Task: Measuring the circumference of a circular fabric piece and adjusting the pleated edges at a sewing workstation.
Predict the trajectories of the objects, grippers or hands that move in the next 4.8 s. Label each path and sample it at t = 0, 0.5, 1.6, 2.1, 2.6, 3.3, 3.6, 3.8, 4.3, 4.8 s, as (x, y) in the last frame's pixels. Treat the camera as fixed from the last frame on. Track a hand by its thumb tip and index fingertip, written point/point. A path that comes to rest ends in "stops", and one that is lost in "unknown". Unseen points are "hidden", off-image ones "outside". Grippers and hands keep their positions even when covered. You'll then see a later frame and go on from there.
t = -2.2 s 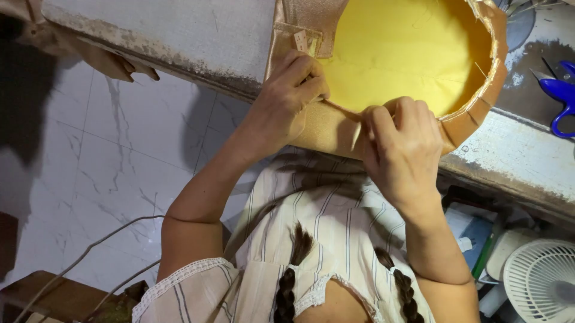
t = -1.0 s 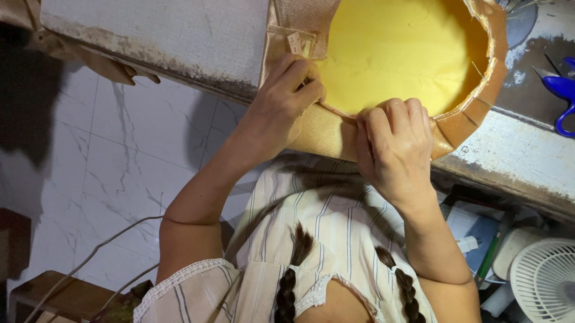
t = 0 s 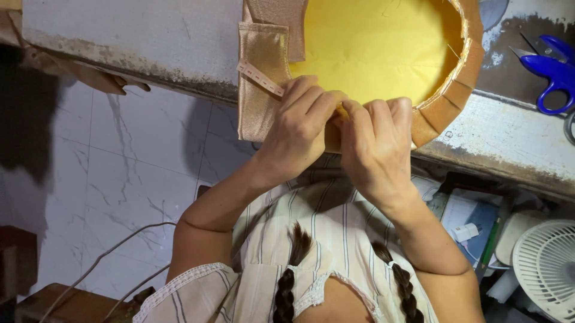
gold satin pleated fabric piece with yellow lining: (364, 58) (360, 59) (361, 60) (357, 62) (357, 60) (359, 53) (359, 52) (357, 53) (346, 58) (342, 62)
pink measuring tape: (340, 108) (360, 111) (365, 110) (366, 111) (315, 111) (394, 107) (402, 106) (401, 107) (364, 114) (358, 111)
left hand: (326, 103)/(346, 99) (312, 106)/(341, 100) (307, 113)/(344, 109) (323, 117)/(351, 111) (358, 118)/(384, 108) (369, 108)/(389, 110) (372, 110)/(396, 113) (372, 110)/(395, 113) (320, 104)/(351, 114) (312, 110)/(342, 113)
right hand: (351, 114)/(347, 106) (378, 120)/(397, 128) (394, 111)/(394, 112) (385, 110)/(396, 116) (399, 123)/(399, 123) (447, 91)/(439, 101) (427, 92)/(439, 97) (420, 94)/(436, 93) (393, 122)/(394, 118) (364, 111)/(386, 111)

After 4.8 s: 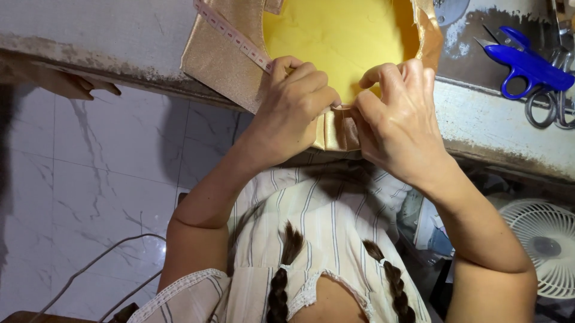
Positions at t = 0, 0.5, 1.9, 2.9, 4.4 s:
pink measuring tape: (341, 107) (340, 107) (289, 85) (283, 86) (378, 115)
left hand: (296, 107)/(326, 109) (298, 105)/(325, 110) (338, 107)/(343, 112) (335, 108)/(337, 113) (341, 122)/(341, 127)
right hand: (347, 106)/(369, 105) (343, 111)/(366, 111) (375, 108)/(381, 102) (365, 115)/(374, 117) (401, 110)/(405, 112)

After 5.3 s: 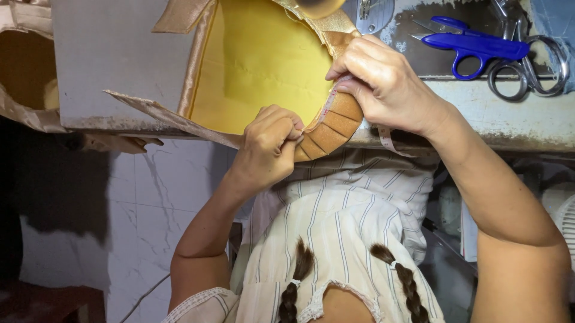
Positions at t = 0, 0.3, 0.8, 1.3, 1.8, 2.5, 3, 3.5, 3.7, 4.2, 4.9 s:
gold satin pleated fabric piece with yellow lining: (256, 67) (260, 66) (256, 74) (255, 68) (254, 73) (241, 84) (213, 89) (162, 103) (162, 103) (162, 103) (150, 93)
pink measuring tape: (328, 102) (329, 101) (328, 103) (327, 103) (331, 101) (382, 123) (314, 115) (350, 165) (318, 160) (238, 142) (187, 128)
left hand: (286, 133)/(287, 144) (288, 132)/(287, 144) (286, 132)/(287, 142) (288, 130)/(287, 143) (287, 132)/(287, 145) (294, 132)/(292, 138) (201, 122)/(205, 116) (297, 179)/(309, 171) (248, 181)/(269, 178) (190, 125)/(181, 112) (192, 134)/(184, 113)
right hand: (337, 74)/(337, 79) (338, 70)/(335, 72) (342, 69)/(336, 73) (341, 68)/(338, 75) (342, 71)/(339, 75) (304, 126)/(305, 126) (368, 118)/(367, 126) (376, 146)/(376, 155) (381, 140)/(372, 139) (244, 141)/(242, 145) (196, 126)/(188, 125)

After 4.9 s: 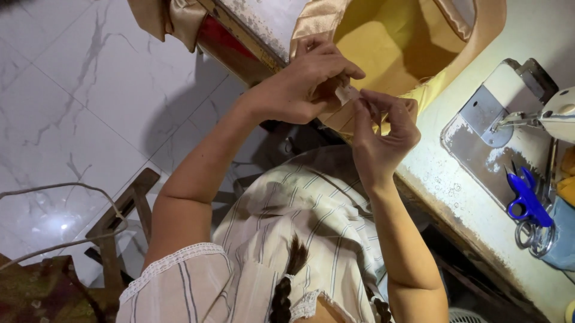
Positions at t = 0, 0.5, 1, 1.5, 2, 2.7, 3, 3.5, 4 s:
gold satin pleated fabric piece with yellow lining: (395, 49) (393, 46) (396, 48) (396, 54) (396, 60) (402, 69) (403, 71) (393, 79) (391, 75)
pink measuring tape: (352, 94) (349, 92) (361, 100) (372, 103) (369, 108) (378, 113) (375, 115) (377, 123) (361, 117)
left hand: (336, 98)/(358, 79) (343, 98)/(359, 77) (349, 87)/(356, 88) (346, 88)/(356, 91) (344, 90)/(352, 90) (368, 117)/(382, 107) (369, 118)/(373, 110) (344, 116)/(354, 112) (336, 102)/(337, 100)
right hand: (360, 100)/(364, 95) (355, 97)/(360, 96) (364, 104)/(371, 94) (391, 103)/(386, 97) (384, 112)/(382, 113) (388, 133)/(385, 133) (387, 127)/(385, 126) (414, 123)/(407, 124) (389, 129)/(386, 133)

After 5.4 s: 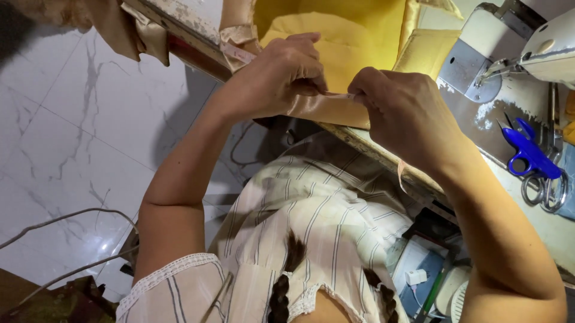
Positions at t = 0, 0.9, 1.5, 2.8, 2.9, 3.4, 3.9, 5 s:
gold satin pleated fabric piece with yellow lining: (328, 45) (333, 46) (349, 54) (366, 57) (366, 56) (364, 55) (352, 57) (357, 61)
pink measuring tape: (340, 95) (354, 89) (394, 96) (440, 89) (440, 88) (410, 95) (365, 118) (388, 108)
left hand: (321, 87)/(323, 95) (342, 104)/(357, 82) (359, 98)/(360, 102) (349, 109)/(373, 106) (348, 108)/(374, 105) (353, 97)/(366, 102) (347, 99)/(359, 103) (334, 105)/(363, 109)
right hand: (371, 94)/(358, 96) (379, 88)/(372, 82) (420, 85)/(413, 87) (449, 88)/(422, 84) (450, 91)/(423, 85) (445, 81)/(419, 78) (376, 125)/(386, 118) (430, 107)/(419, 112)

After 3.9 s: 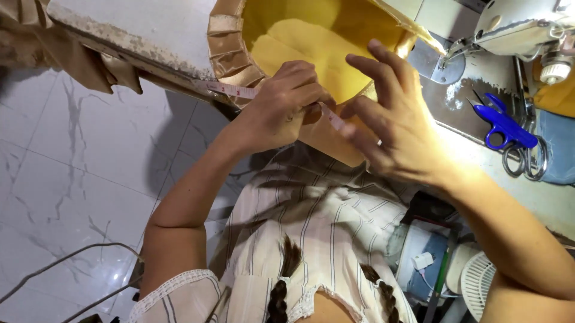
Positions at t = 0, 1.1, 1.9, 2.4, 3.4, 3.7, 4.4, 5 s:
gold satin pleated fabric piece with yellow lining: (310, 61) (321, 63) (314, 66) (315, 61) (327, 51) (327, 50) (326, 69) (269, 1)
pink measuring tape: (332, 118) (355, 105) (341, 103) (348, 103) (356, 84) (356, 84) (389, 157) (372, 246)
left hand: (314, 102)/(325, 105) (303, 109)/(331, 110) (298, 107)/(321, 108) (290, 105)/(329, 109) (292, 108)/(335, 106) (294, 109)/(338, 102) (229, 55)/(283, 36) (263, 65)/(252, 58)
right hand: (342, 125)/(353, 115) (396, 97)/(386, 104) (372, 106)/(369, 98) (369, 100)/(374, 92) (381, 70)/(377, 65) (377, 68)/(376, 62) (412, 159)/(409, 168) (424, 255)/(384, 263)

